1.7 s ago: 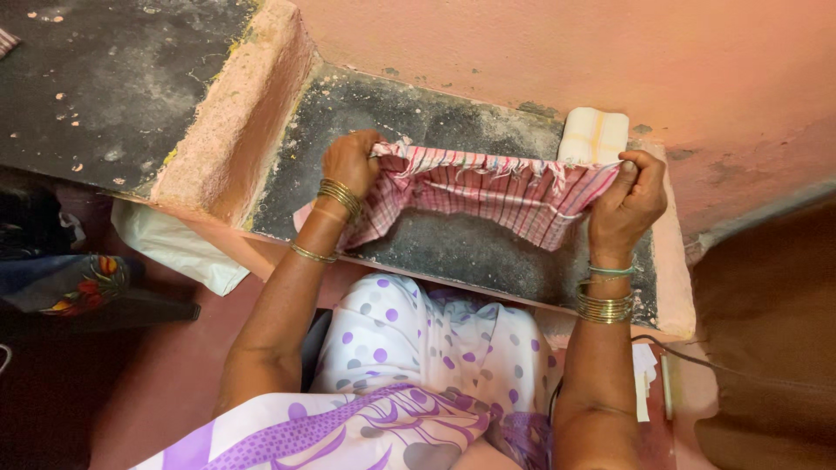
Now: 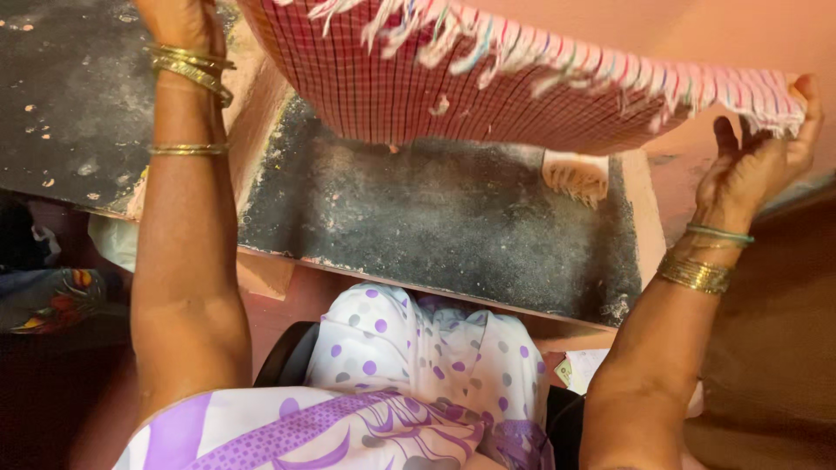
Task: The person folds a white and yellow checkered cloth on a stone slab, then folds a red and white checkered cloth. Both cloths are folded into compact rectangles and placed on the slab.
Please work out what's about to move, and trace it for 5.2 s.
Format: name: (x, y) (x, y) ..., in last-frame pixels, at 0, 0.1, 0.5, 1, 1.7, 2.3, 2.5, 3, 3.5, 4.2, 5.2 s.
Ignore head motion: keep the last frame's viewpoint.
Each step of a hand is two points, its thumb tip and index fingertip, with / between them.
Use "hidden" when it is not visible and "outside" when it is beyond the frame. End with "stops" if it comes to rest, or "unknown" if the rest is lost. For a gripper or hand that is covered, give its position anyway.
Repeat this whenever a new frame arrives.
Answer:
pink-red checkered fringed cloth with orange stripes: (490, 85) (478, 94) (431, 152) (419, 192) (425, 187) (425, 187) (425, 187) (425, 187) (425, 187) (420, 196) (430, 209)
folded white and yellow cloth: (576, 172) (576, 172) (576, 172) (576, 172) (602, 131) (630, 184) (632, 177) stops
right hand: (767, 112)/(786, 89) (747, 148)/(761, 129) (604, 259)/(597, 249) (589, 233)/(592, 223) (590, 166)/(602, 177) (665, 209)/(671, 211) (619, 200)/(643, 185) (523, 168)/(548, 147) (542, 180)/(564, 168) (579, 271)/(582, 265) (426, 216)/(439, 192)

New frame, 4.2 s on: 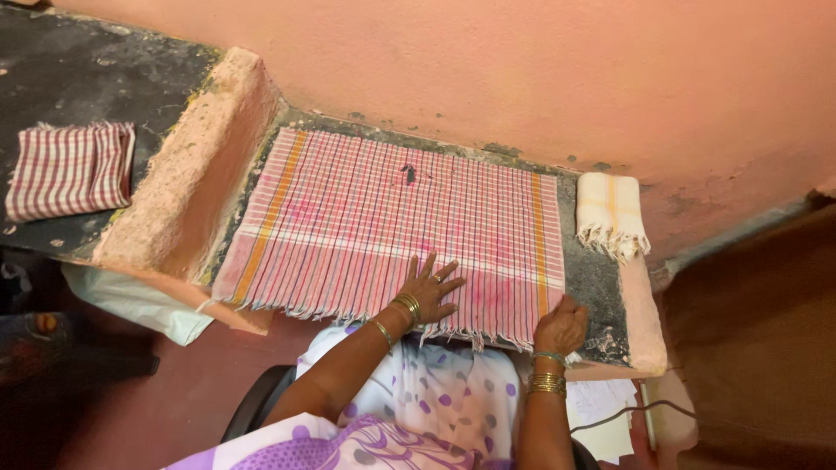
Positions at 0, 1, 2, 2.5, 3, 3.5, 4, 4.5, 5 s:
pink-red checkered fringed cloth with orange stripes: (402, 232) (415, 242) (415, 242) (415, 242) (415, 242) (415, 242) (417, 244) (409, 249) (408, 254)
left hand: (456, 309)/(462, 279) (407, 236)/(403, 210) (309, 173)/(296, 154) (293, 194)/(278, 177) (392, 274)/(388, 247) (246, 277)/(222, 259) (253, 292)/(245, 301) (226, 271)/(211, 249) (195, 252)/(206, 247)
right hand: (561, 302)/(563, 296) (410, 250)/(422, 226) (529, 208)/(549, 195) (544, 233)/(562, 224) (425, 287)/(434, 261) (566, 321)/(590, 315) (568, 347)/(560, 346) (591, 343)/(600, 333) (605, 329)/(618, 319)

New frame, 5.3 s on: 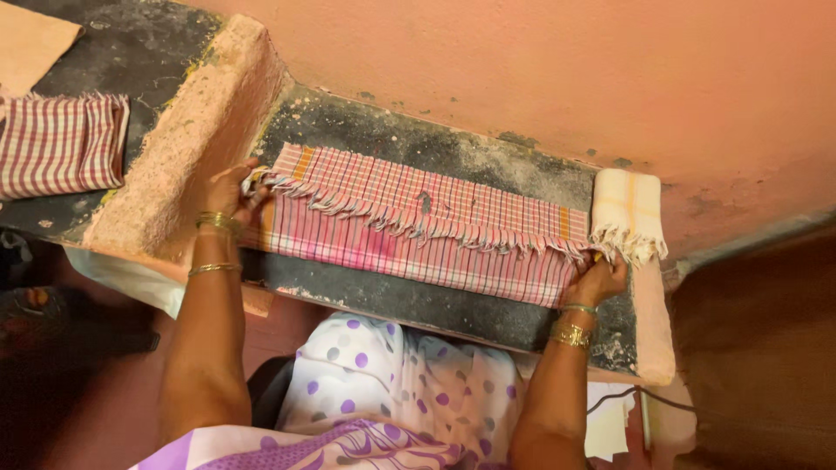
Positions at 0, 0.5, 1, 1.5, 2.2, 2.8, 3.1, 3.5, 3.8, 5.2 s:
pink-red checkered fringed cloth with orange stripes: (418, 228) (417, 218) (416, 219) (416, 238) (417, 256) stops
left hand: (247, 166)/(254, 161) (283, 184)/(272, 172) (259, 222)/(241, 210) (251, 227)/(236, 215) (255, 238)/(245, 215) (359, 240)/(359, 215) (289, 235)/(284, 211) (303, 239)/(298, 217) (356, 257)/(348, 228) (355, 255)/(347, 226)
right hand: (600, 254)/(608, 244) (573, 253)/(587, 248) (576, 271)/(586, 268) (587, 301)/(590, 307) (583, 321)/(601, 308) (460, 258)/(476, 234) (568, 280)/(588, 268) (598, 284)/(601, 285) (586, 272)/(595, 279) (419, 264)/(438, 236)

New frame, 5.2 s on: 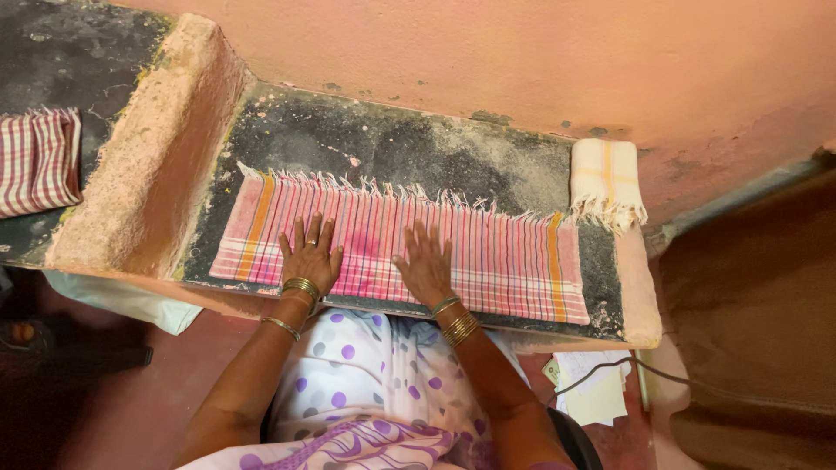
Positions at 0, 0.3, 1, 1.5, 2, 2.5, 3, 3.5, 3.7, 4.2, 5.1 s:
pink-red checkered fringed cloth with orange stripes: (402, 245) (402, 245) (402, 245) (401, 250) (403, 251) (399, 269) (405, 255) (409, 255) (409, 255) (409, 255) (419, 257)
left hand: (339, 247)/(329, 219) (338, 249)/(328, 221) (237, 291)/(247, 256) (219, 269)/(237, 256) (226, 259)/(229, 254) (194, 252)/(193, 248) (235, 197)/(227, 200) (343, 228)/(334, 202) (403, 262)/(401, 234) (282, 237)/(271, 212) (334, 247)/(313, 217)
right hand: (404, 252)/(421, 222) (518, 251)/(540, 232) (566, 327)/(560, 300) (572, 316)/(567, 304) (576, 316)/(573, 308) (607, 311)/(606, 309) (583, 253)/(586, 252) (493, 244)/(502, 232) (412, 262)/(424, 233) (554, 269)/(576, 258) (588, 275)/(581, 268)

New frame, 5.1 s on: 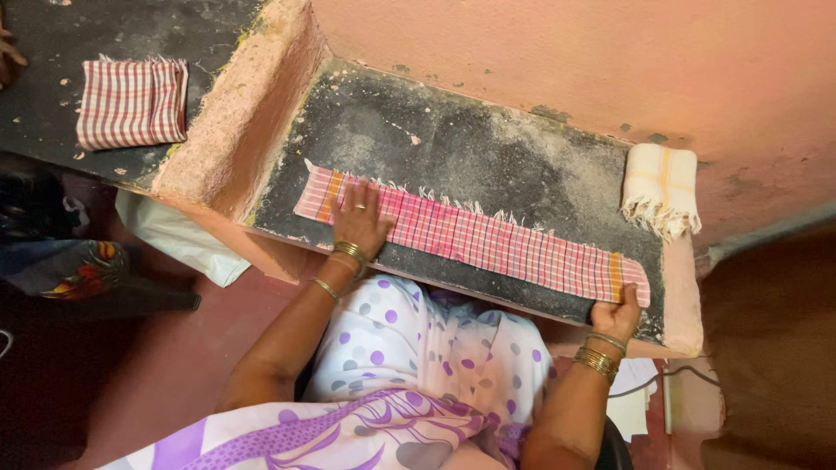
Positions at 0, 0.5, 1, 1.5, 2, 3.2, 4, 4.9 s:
pink-red checkered fringed cloth with orange stripes: (470, 239) (494, 249) (424, 211) (399, 217) (392, 208) (458, 236) (437, 231) (476, 239)
left hand: (393, 218)/(376, 188) (484, 285)/(475, 245) (479, 291)/(478, 253) (475, 289)/(471, 249) (476, 296)/(470, 257) (483, 294)/(478, 245) (474, 314)/(473, 282) (461, 290)/(452, 245)
right hand: (640, 277)/(633, 269) (661, 265)/(655, 251) (457, 128)/(454, 104) (329, 220)/(319, 194) (385, 189)/(385, 172) (524, 252)/(531, 241) (464, 239)/(463, 228) (541, 252)/(535, 254)

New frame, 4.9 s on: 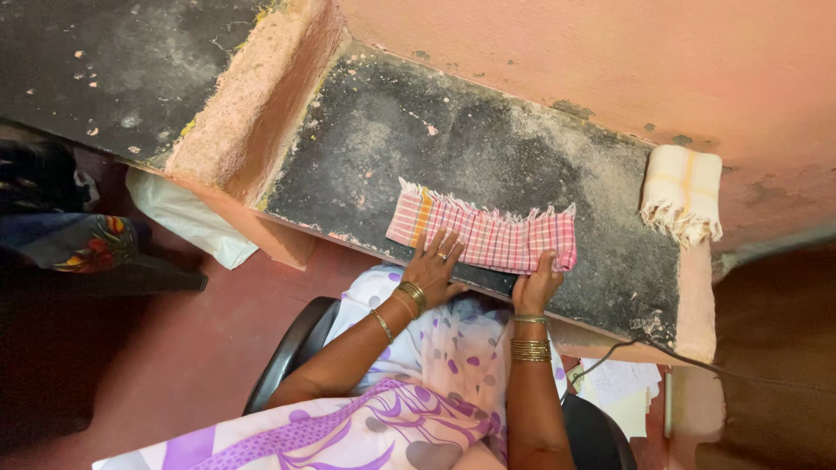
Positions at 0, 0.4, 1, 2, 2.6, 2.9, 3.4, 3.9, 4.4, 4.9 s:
pink-red checkered fringed cloth with orange stripes: (483, 235) (482, 225) (455, 223) (458, 226) (474, 210) (462, 238) (462, 247) (466, 260) (477, 259) (480, 228)
left hand: (466, 286)/(459, 240) (486, 299)/(481, 249) (465, 302)/(473, 272) (469, 305)/(473, 270) (429, 241)/(433, 231) (431, 233)/(436, 225) (448, 244)/(451, 236) (452, 246)/(461, 233) (466, 260)/(470, 251) (469, 241)/(470, 242)
right hand: (549, 251)/(543, 253) (523, 228)/(532, 211) (431, 239)/(438, 201) (399, 244)/(424, 207) (516, 209)/(512, 187) (513, 231)/(493, 217) (479, 256)/(481, 240) (493, 259)/(493, 253) (512, 242)/(507, 239) (465, 284)/(476, 244)

